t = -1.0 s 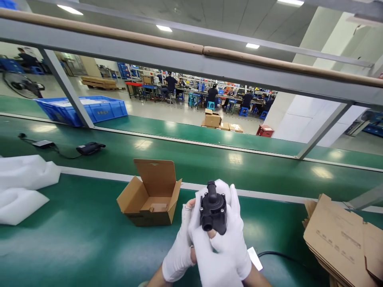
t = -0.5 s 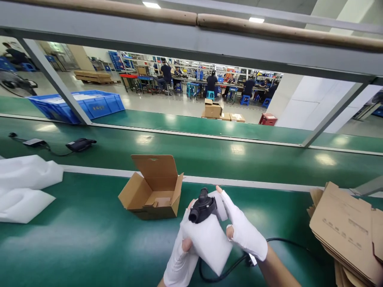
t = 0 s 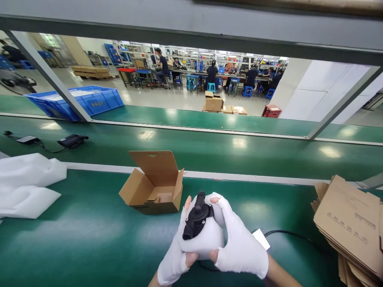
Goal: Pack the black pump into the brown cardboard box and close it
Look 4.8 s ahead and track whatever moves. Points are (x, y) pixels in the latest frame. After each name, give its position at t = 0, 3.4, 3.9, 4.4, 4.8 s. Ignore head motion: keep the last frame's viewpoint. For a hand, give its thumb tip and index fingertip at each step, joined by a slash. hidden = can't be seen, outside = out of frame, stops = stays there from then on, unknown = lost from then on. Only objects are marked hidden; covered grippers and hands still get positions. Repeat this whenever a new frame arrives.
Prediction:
black pump with cable and adapter: (198, 215) hidden hidden (136, 180) (145, 185)
white foam sleeve: (205, 237) hidden hidden (140, 189) hidden

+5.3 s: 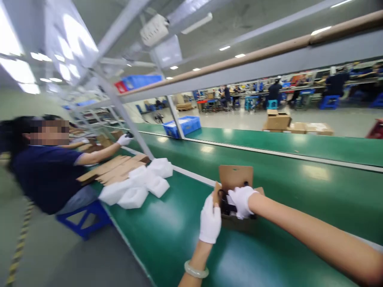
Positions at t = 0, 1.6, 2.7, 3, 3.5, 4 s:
black pump with cable and adapter: (228, 204) (244, 199) (242, 205) (238, 206) (246, 203) (243, 207)
brown cardboard box: (237, 204) (238, 197) (240, 202) (236, 195) (236, 194) (232, 194)
left hand: (216, 203)/(215, 194) (249, 214)/(243, 202) (238, 190)/(231, 193) (241, 204)/(237, 192) (248, 208)/(243, 196) (242, 203)/(242, 201)
right hand: (233, 214)/(231, 200) (252, 188)/(246, 182) (250, 193)/(243, 191) (245, 195)/(242, 200) (260, 184)/(255, 176) (238, 198)/(238, 182)

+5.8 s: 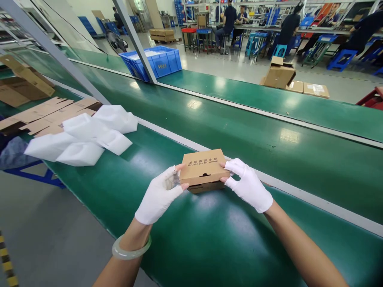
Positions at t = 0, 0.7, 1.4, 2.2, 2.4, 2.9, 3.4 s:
brown cardboard box: (203, 171) (207, 167) (201, 160) (201, 161) (204, 161) stops
left hand: (188, 183)/(185, 166) (194, 179)/(190, 162) (190, 167)/(189, 151) (190, 175)/(190, 162) (192, 176)/(195, 164) (192, 176)/(199, 168) (193, 175)/(198, 166)
right hand: (223, 176)/(218, 166) (222, 175)/(222, 164) (215, 167)/(213, 159) (215, 176)/(210, 167) (218, 176)/(212, 164) (209, 177)/(207, 175) (206, 176)/(208, 178)

